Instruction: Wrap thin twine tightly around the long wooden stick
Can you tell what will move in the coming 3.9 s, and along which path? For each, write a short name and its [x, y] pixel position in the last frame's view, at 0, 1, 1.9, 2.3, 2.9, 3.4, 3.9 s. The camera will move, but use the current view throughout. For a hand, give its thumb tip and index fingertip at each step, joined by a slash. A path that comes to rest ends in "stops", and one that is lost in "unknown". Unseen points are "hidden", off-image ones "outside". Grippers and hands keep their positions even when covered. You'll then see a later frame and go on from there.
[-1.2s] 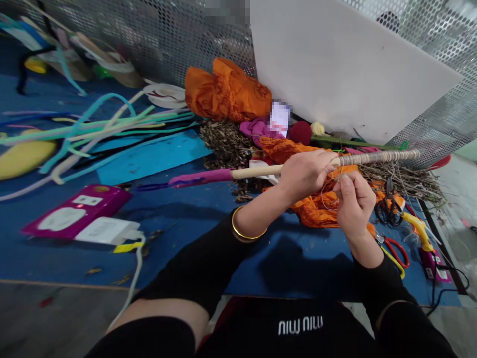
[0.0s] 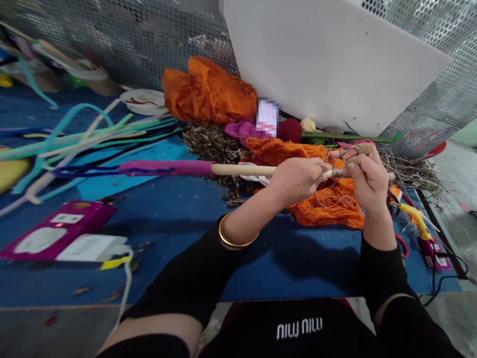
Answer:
long wooden stick with pink-wrapped end: [261, 171] [260, 171] [254, 163] [242, 155] [250, 166] [255, 173] [261, 176]
thin twine bundle: [355, 155] [359, 158] [351, 153] [386, 172] [344, 165] [330, 168] [337, 169]
left hand: [324, 175]/[324, 175] [323, 174]/[324, 179] [325, 176]/[327, 177] [312, 162]/[316, 159] [313, 159]/[322, 153] [314, 156]/[320, 154] [315, 169]/[321, 168]
right hand: [350, 161]/[344, 176] [356, 168]/[346, 179] [342, 159]/[340, 174] [397, 150]/[391, 165] [331, 160]/[325, 160] [337, 177]/[322, 183] [349, 157]/[339, 174]

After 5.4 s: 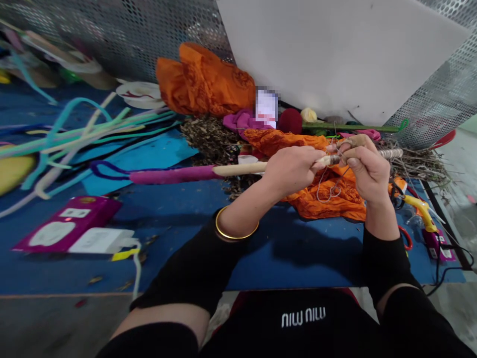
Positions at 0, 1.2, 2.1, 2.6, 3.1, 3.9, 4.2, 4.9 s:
long wooden stick with pink-wrapped end: [261, 167] [253, 156] [251, 164] [257, 168] [271, 168] [265, 171] [263, 171] [259, 161]
thin twine bundle: [350, 146] [347, 146] [331, 156] [326, 162] [345, 164] [355, 146] [351, 145] [348, 144]
left hand: [315, 164]/[317, 168] [320, 162]/[325, 161] [313, 147]/[321, 144] [320, 147]/[326, 146] [326, 154]/[329, 154] [324, 159]/[323, 166] [319, 162]/[322, 167] [325, 163]/[328, 162]
right hand: [348, 157]/[338, 166] [340, 148]/[340, 165] [327, 153]/[322, 156] [344, 164]/[330, 180] [366, 142]/[355, 170] [356, 149]/[344, 164] [350, 150]/[338, 166] [343, 146]/[338, 162]

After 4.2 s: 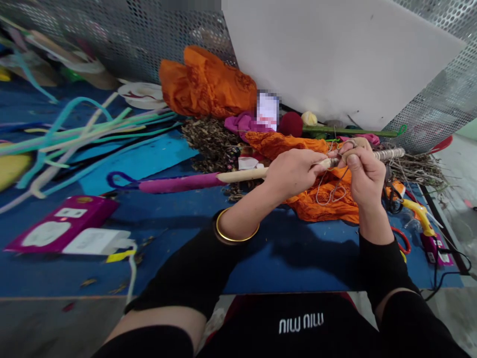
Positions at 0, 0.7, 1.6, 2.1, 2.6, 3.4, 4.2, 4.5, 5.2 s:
long wooden stick with pink-wrapped end: [264, 173] [260, 163] [241, 145] [241, 146] [240, 146] [256, 166] [269, 175] [277, 168] [271, 168]
thin twine bundle: [352, 149] [348, 148] [401, 153] [403, 154] [402, 154] [352, 150] [351, 166] [348, 170] [378, 148]
left hand: [319, 166]/[322, 170] [325, 167]/[328, 166] [314, 149]/[323, 143] [312, 150]/[323, 144] [311, 150]/[323, 144] [325, 151]/[328, 140] [332, 146]/[332, 148] [340, 150]/[336, 150] [330, 159]/[318, 170]
right hand: [350, 154]/[339, 169] [343, 150]/[338, 165] [413, 131]/[404, 147] [418, 130]/[410, 143] [416, 129]/[405, 143] [354, 146]/[347, 148] [374, 146]/[352, 168] [362, 152]/[342, 174] [376, 154]/[356, 162]

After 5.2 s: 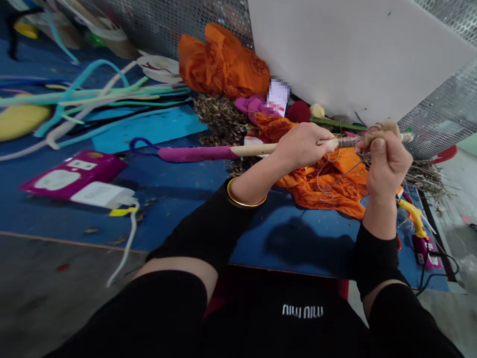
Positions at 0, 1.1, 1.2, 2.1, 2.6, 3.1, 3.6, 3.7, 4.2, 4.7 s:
long wooden stick with pink-wrapped end: [274, 148] [273, 137] [267, 132] [265, 137] [272, 146] [281, 148] [276, 148] [276, 148] [275, 141] [271, 138]
thin twine bundle: [379, 133] [367, 130] [378, 130] [337, 149] [345, 148] [349, 157] [377, 131] [377, 131] [363, 130] [365, 132]
left hand: [331, 147]/[319, 156] [331, 152]/[336, 151] [329, 147]/[336, 145] [327, 132]/[334, 126] [331, 139]/[336, 138] [331, 143]/[337, 138] [329, 144]/[331, 144] [330, 145]/[332, 144] [330, 152]/[336, 145] [331, 149]/[338, 144]
right hand: [376, 138]/[356, 148] [356, 136]/[349, 150] [378, 131]/[366, 144] [332, 143]/[326, 143] [360, 145]/[338, 153] [363, 143]/[341, 147] [372, 134]/[358, 151] [368, 136]/[357, 154] [356, 135]/[350, 151] [362, 131]/[357, 146]

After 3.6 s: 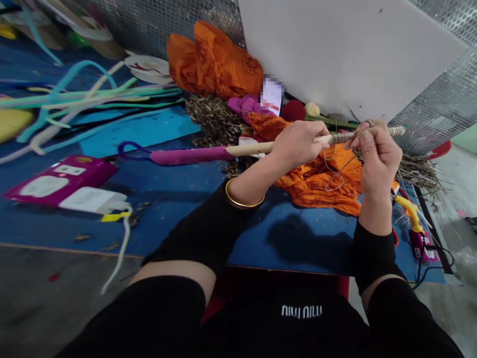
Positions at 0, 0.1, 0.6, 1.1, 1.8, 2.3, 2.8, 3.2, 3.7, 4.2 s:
long wooden stick with pink-wrapped end: [271, 147] [271, 148] [270, 141] [265, 137] [257, 133] [263, 141] [270, 149] [272, 144] [273, 145] [268, 144]
thin twine bundle: [370, 128] [370, 128] [357, 128] [359, 129] [373, 137] [360, 131] [342, 151] [328, 152] [327, 151] [375, 130]
left hand: [324, 142]/[326, 142] [325, 143]/[327, 143] [326, 150]/[331, 143] [326, 147]/[333, 142] [327, 133]/[325, 127] [326, 129]/[327, 123] [327, 137]/[328, 134] [321, 135]/[327, 130] [323, 141]/[316, 149] [318, 140]/[322, 145]
right hand: [366, 131]/[352, 148] [362, 133]/[352, 151] [350, 132]/[345, 148] [356, 128]/[352, 144] [365, 132]/[368, 139] [347, 137]/[339, 149] [355, 126]/[342, 150] [328, 150]/[322, 167] [327, 150]/[320, 165] [367, 136]/[355, 154]

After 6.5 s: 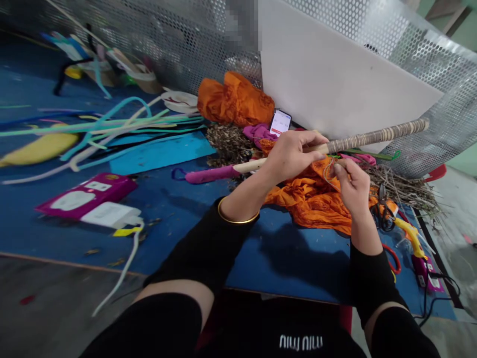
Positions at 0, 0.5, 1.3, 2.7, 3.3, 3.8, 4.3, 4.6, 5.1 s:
long wooden stick with pink-wrapped end: [270, 162] [280, 167] [278, 170] [275, 161] [268, 156] [273, 163] [278, 166] [283, 165] [277, 168]
thin twine bundle: [335, 169] [341, 173] [358, 169] [358, 161] [396, 176] [332, 170] [342, 172] [339, 174] [361, 159]
left hand: [323, 156]/[329, 149] [327, 163]/[332, 155] [324, 164]/[322, 160] [329, 168]/[332, 166] [318, 162]/[324, 156] [324, 158]/[329, 149] [329, 158]/[332, 154] [326, 161]/[329, 157] [324, 160]/[325, 159]
right hand: [332, 165]/[329, 177] [349, 160]/[343, 179] [356, 168]/[352, 184] [361, 156]/[357, 169] [398, 158]/[397, 167] [327, 164]/[325, 173] [354, 166]/[341, 183] [344, 165]/[334, 184] [349, 170]/[339, 180]

